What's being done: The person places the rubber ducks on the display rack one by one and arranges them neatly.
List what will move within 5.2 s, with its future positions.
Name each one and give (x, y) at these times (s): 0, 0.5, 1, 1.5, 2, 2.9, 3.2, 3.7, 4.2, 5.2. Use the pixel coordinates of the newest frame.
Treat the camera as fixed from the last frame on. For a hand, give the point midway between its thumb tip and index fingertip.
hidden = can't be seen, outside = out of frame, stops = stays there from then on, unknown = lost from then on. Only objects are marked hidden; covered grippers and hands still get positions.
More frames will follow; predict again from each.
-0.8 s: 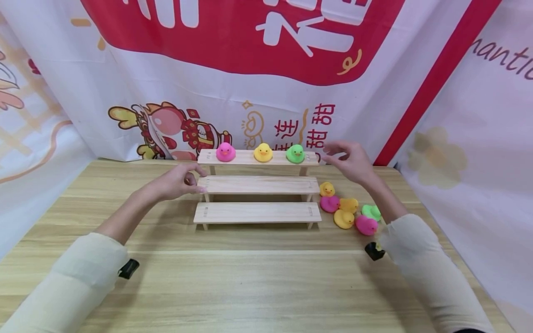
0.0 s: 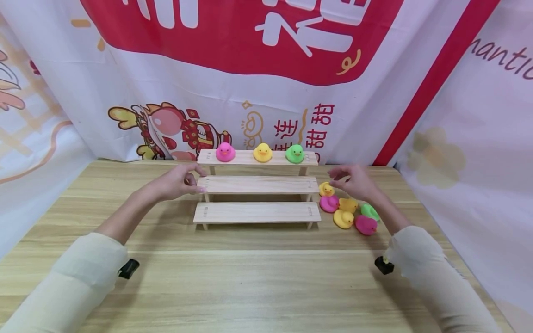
yellow rubber duck: (326, 190) (326, 190) (325, 190) (325, 190) (325, 188) (327, 182) (329, 179) (329, 178) (323, 180) (292, 184)
right hand: (325, 179) (325, 187) (322, 188) (321, 188) (321, 186) (325, 181) (327, 177) (328, 176) (322, 178) (291, 183)

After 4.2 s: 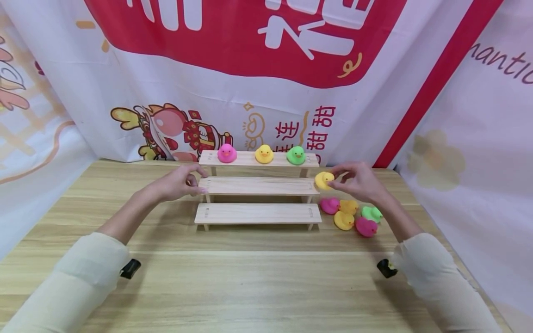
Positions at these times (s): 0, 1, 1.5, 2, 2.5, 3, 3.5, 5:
yellow rubber duck: (324, 181) (293, 185) (271, 185) (253, 185) (240, 183) (229, 182) stops
right hand: (323, 180) (292, 184) (271, 183) (252, 183) (238, 181) (226, 180) (223, 179) (276, 185)

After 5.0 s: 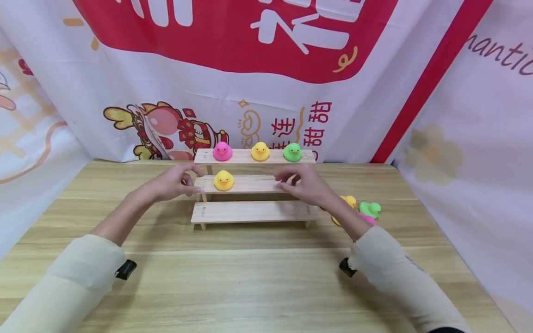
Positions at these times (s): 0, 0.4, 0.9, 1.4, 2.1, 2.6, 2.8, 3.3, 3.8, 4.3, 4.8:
yellow rubber duck: (349, 202) (349, 202) (349, 202) (349, 202) (343, 201) (344, 199) (344, 198) (341, 192) (334, 190) (326, 188) (322, 184)
right hand: (272, 182) (294, 184) (318, 183) (335, 193) (343, 201) (344, 198) (342, 196) (338, 190) (331, 188) (322, 187) (321, 185)

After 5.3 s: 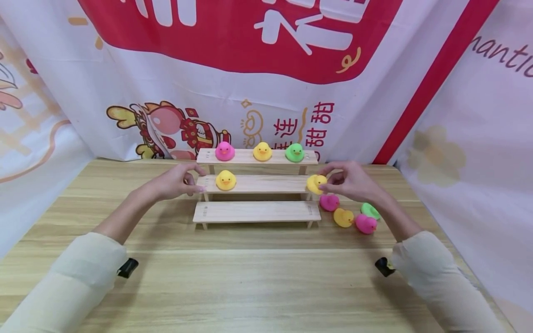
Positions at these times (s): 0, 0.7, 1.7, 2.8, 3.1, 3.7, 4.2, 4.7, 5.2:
yellow rubber duck: (316, 184) (302, 183) (272, 182) (264, 182) stops
right hand: (313, 184) (299, 183) (268, 180) (259, 180) (259, 180) (270, 178) (290, 178) (307, 178) (329, 181)

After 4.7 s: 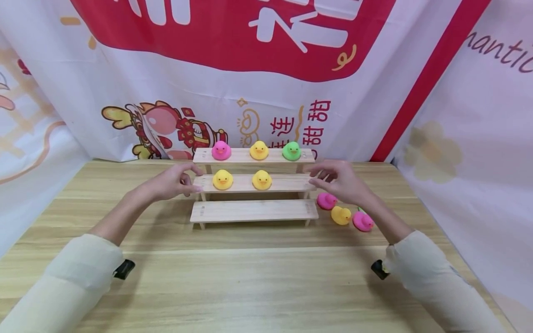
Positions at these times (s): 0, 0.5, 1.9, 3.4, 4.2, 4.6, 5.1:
green rubber duck: (370, 208) (370, 208) (368, 208) (364, 194) (350, 188) (343, 185) (336, 184)
right hand: (304, 177) (326, 180) (363, 203) (360, 194) (345, 187) (338, 186) (332, 185)

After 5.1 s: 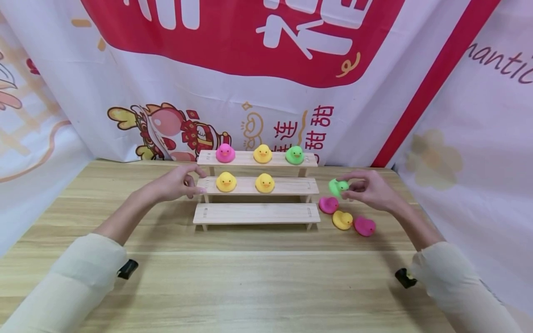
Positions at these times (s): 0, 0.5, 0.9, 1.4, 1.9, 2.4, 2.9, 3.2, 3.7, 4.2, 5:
green rubber duck: (339, 188) (327, 186) (315, 185) (305, 185) (301, 184) stops
right hand: (334, 189) (324, 186) (313, 185) (303, 185) (298, 183) (296, 183) (295, 184) (295, 183) (318, 183) (329, 196) (328, 203)

